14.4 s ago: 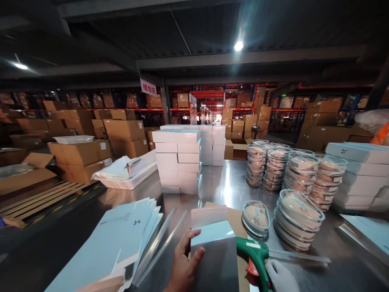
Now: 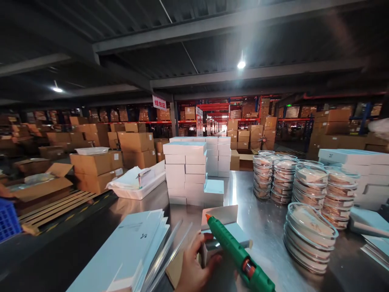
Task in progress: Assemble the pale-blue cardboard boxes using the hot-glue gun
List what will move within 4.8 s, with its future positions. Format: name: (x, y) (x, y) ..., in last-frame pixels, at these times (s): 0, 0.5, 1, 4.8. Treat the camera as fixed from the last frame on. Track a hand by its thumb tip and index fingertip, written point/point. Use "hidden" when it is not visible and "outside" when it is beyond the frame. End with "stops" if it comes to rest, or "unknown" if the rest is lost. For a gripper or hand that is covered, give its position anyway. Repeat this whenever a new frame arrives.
green hot-glue gun: hidden (256, 247) (256, 285) hidden
pale-blue cardboard box: (224, 242) (217, 253) (225, 254) (224, 255)
left hand: (219, 255)/(214, 240) (205, 245)/(201, 235) (208, 251)/(208, 242) (215, 266)/(213, 251)

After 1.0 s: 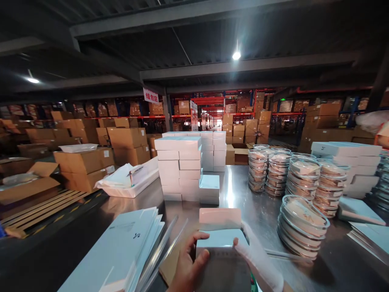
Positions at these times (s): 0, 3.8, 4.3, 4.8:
green hot-glue gun: (253, 283) hidden hidden (249, 253)
pale-blue cardboard box: (222, 251) (221, 252) (219, 255) (216, 258)
left hand: (205, 250)/(205, 239) (212, 264)/(209, 248) (209, 261)/(205, 247) (202, 252)/(201, 243)

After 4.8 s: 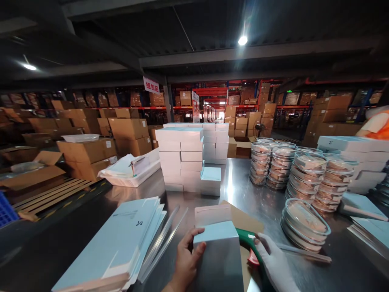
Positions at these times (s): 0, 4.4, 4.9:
pale-blue cardboard box: (217, 247) (213, 173) (213, 173)
left hand: (204, 242)/(203, 232) (206, 244)/(200, 226) (200, 235)/(201, 223)

